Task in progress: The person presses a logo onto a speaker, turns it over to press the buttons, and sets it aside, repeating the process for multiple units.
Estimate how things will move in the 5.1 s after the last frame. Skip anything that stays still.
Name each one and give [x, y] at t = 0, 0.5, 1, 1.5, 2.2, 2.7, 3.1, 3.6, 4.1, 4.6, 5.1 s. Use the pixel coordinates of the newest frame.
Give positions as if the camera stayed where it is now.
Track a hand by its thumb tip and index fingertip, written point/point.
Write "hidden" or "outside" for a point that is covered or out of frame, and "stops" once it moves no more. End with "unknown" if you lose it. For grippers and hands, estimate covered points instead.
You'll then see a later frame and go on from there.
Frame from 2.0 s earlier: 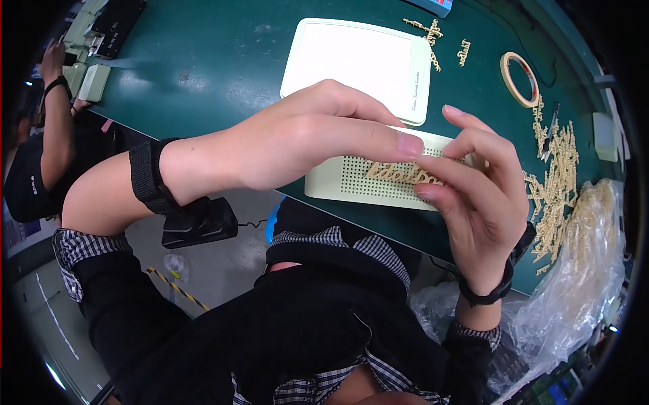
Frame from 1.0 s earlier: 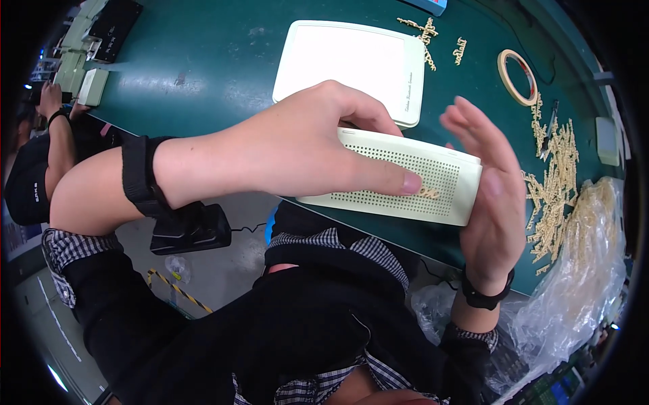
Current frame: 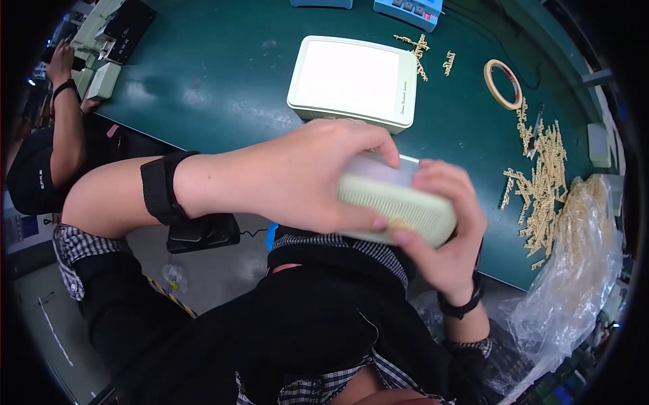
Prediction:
pale green speaker: [385, 200] [356, 205] [305, 175] [361, 86] [360, 88] [359, 89] [360, 89] [360, 89] [359, 89] [351, 87] [347, 76]
pale green speaker: [352, 83] [352, 83] [451, 92] [490, 156] stops
left hand: [368, 227]/[396, 163] [315, 223]/[389, 171] [269, 208]/[338, 140] [315, 117]/[376, 53] stops
right hand: [398, 223]/[413, 188] [413, 210]/[422, 131] [457, 159]/[488, 81] [469, 206]/[513, 192] [473, 206]/[513, 187] [478, 205]/[515, 176] [473, 207]/[513, 192] [473, 207]/[514, 198] [480, 203]/[515, 170] [482, 201]/[506, 170] [482, 202]/[505, 170]

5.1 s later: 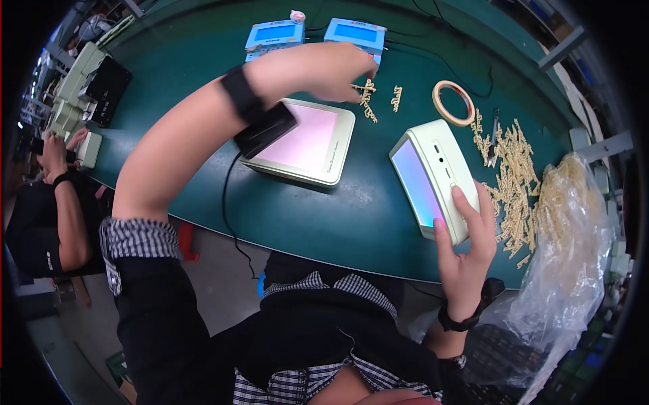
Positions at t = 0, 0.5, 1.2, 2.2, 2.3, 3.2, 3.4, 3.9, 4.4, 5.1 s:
pale green speaker: [435, 181] [436, 179] [434, 178] [432, 179] [432, 179] [433, 180] [430, 179] [437, 187] [433, 180] [461, 183]
pale green speaker: [88, 149] [88, 149] [88, 149] [88, 149] [88, 149] [88, 149] [88, 149] [88, 149] [128, 126] [340, 242]
gold script logo: [360, 88] [375, 75] [371, 74] [392, 72] [392, 63] [327, 92] stops
gold script logo: [368, 91] [374, 79] [369, 77] [396, 75] [397, 65] [369, 93] stops
left hand: [348, 98]/[360, 75] [356, 65]/[359, 66] [349, 64]/[350, 63] [374, 61]/[382, 58] [371, 61]/[377, 58] [303, 21]/[300, 1] [263, 95]/[266, 47] [231, 87]/[205, 43] [127, 113]/[115, 104] [289, 267]/[348, 251]

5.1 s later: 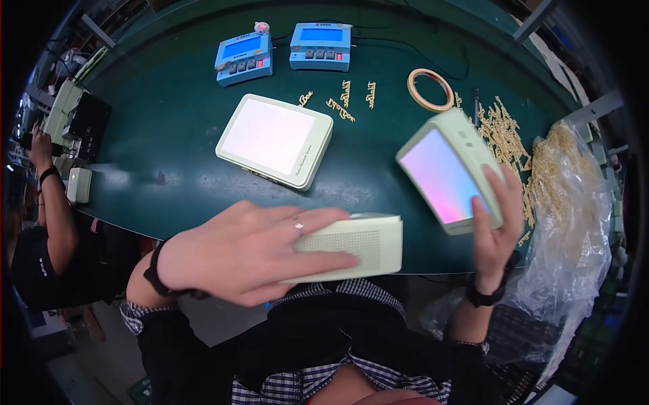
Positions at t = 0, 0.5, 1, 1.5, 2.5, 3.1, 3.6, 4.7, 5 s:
pale green speaker: [450, 172] [536, 88] [502, 53] [533, 83] stops
pale green speaker: [335, 249] [363, 224] [363, 229] [369, 225] [339, 216] [339, 216] [339, 216] [360, 219] [360, 255]
gold script logo: hidden [463, 193] [463, 193] [463, 193] [421, 232] [404, 193] [390, 214] [388, 233] hidden
left hand: [288, 280]/[343, 257] [317, 241]/[381, 231] [326, 253]/[377, 238] [330, 255]/[380, 236] [354, 224]/[370, 191] [332, 200]/[338, 170] [310, 199]/[315, 172] [352, 226]/[357, 204] [363, 269]/[364, 215]
right hand: [476, 199]/[487, 170] [550, 88]/[554, 77] [507, 49]/[516, 46] [441, 41]/[433, 16] [384, 212]/[373, 195] [397, 211]/[393, 194] [389, 223]/[378, 210] [376, 229]/[377, 201] [388, 277]/[389, 222]

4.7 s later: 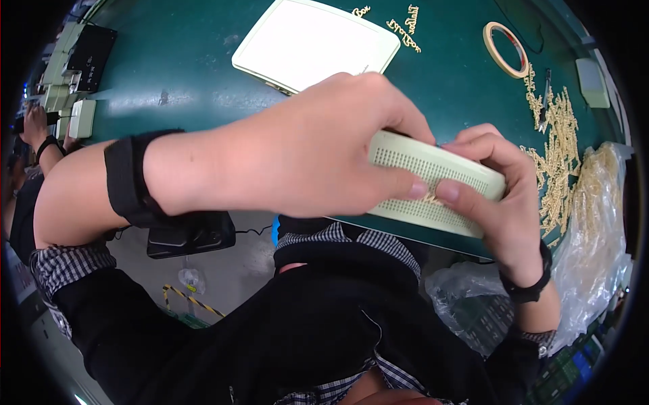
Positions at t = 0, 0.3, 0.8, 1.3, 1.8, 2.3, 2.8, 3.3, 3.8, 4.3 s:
pale green speaker: [314, 46] [314, 46] [314, 46] [314, 46] [314, 46] [314, 46] [307, 48] [498, 142] [496, 167] [498, 156]
pale green speaker: [426, 184] [410, 231] [400, 247] [404, 218] [396, 213] [387, 225] [313, 205] [313, 140] [356, 88] [341, 90]
left hand: [407, 188]/[414, 158] [405, 246]/[414, 172] [388, 264]/[419, 175] [375, 245]/[421, 180] [369, 238]/[429, 170] [344, 235]/[419, 171] [284, 233]/[339, 145] [276, 183]/[330, 86] [304, 129]/[368, 40] [288, 131]/[347, 39]
right hand: [435, 198]/[441, 161] [431, 259]/[449, 191] [418, 270]/[437, 187] [396, 253]/[431, 197] [386, 247]/[420, 200] [397, 264]/[432, 191] [342, 112]/[365, 20] [486, 195]/[527, 158] [473, 204]/[508, 186] [468, 196]/[492, 165]

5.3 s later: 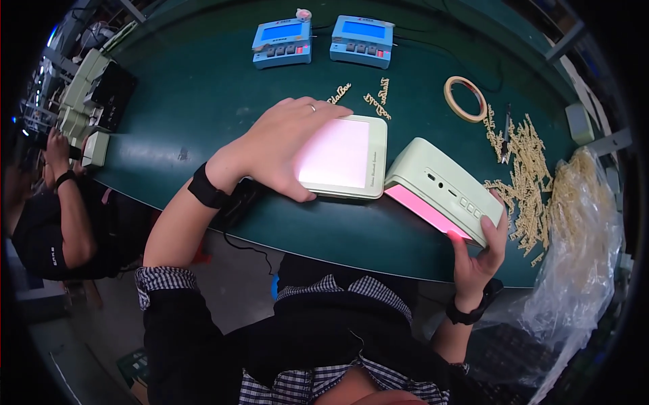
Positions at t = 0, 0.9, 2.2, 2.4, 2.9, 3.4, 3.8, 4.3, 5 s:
pale green speaker: [443, 192] [446, 189] [542, 335] [542, 316] [540, 311] stops
gold script logo: hidden hidden [525, 327] [523, 310] [523, 303] stops
gold script logo: hidden hidden [454, 185] [426, 159] [411, 149] [411, 149] [411, 149] [411, 149] [431, 156]
small bunch of gold logos: hidden hidden [486, 182] [463, 158] [443, 146] [451, 151] [451, 151] [451, 151] [456, 142]
left hand: [307, 188]/[345, 111] [306, 186]/[346, 110] [436, 208]/[467, 187] [413, 186]/[437, 163] [440, 135]/[437, 122] [449, 122]/[447, 112] [435, 120]/[440, 103] [447, 130]/[453, 115] [426, 152]/[442, 140]
right hand: [448, 230]/[484, 213] [449, 228]/[483, 202] [528, 375]/[543, 354] [536, 353]/[542, 339] [534, 349]/[541, 334] stops

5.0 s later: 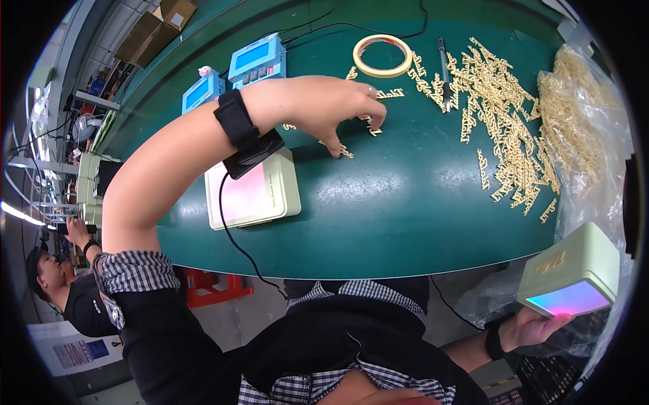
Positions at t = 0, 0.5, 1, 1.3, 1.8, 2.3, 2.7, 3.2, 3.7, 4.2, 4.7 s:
pale green speaker: [570, 271] [569, 276] [567, 273] [568, 269] [565, 264] [572, 253] [578, 243] outside outside [267, 25] [267, 25]
pale green speaker: [253, 190] [253, 190] [253, 190] [253, 190] [253, 190] [253, 190] [253, 190] [253, 190] [258, 200] [252, 190] [279, 211]
gold script logo: [340, 149] [347, 139] [358, 123] [358, 123] [358, 123] [358, 123] [358, 123] [358, 123] [358, 123] [358, 123] hidden
gold script logo: hidden [432, 93] [391, 119] [384, 141] [384, 141] [384, 141] [384, 141] [384, 141] [384, 141] [384, 141] hidden
gold script logo: hidden hidden [418, 66] [418, 66] [435, 84] [412, 89] [386, 116] [386, 116] hidden hidden hidden
left hand: [350, 143]/[365, 120] [421, 93]/[426, 83] [390, 110]/[397, 99] [407, 80]/[428, 60] [426, 95]/[440, 68] [400, 101]/[432, 73] [350, 103]/[364, 59] [274, 129]/[264, 88] [248, 235]/[243, 175] [245, 221]/[236, 168] [161, 189]/[133, 173]

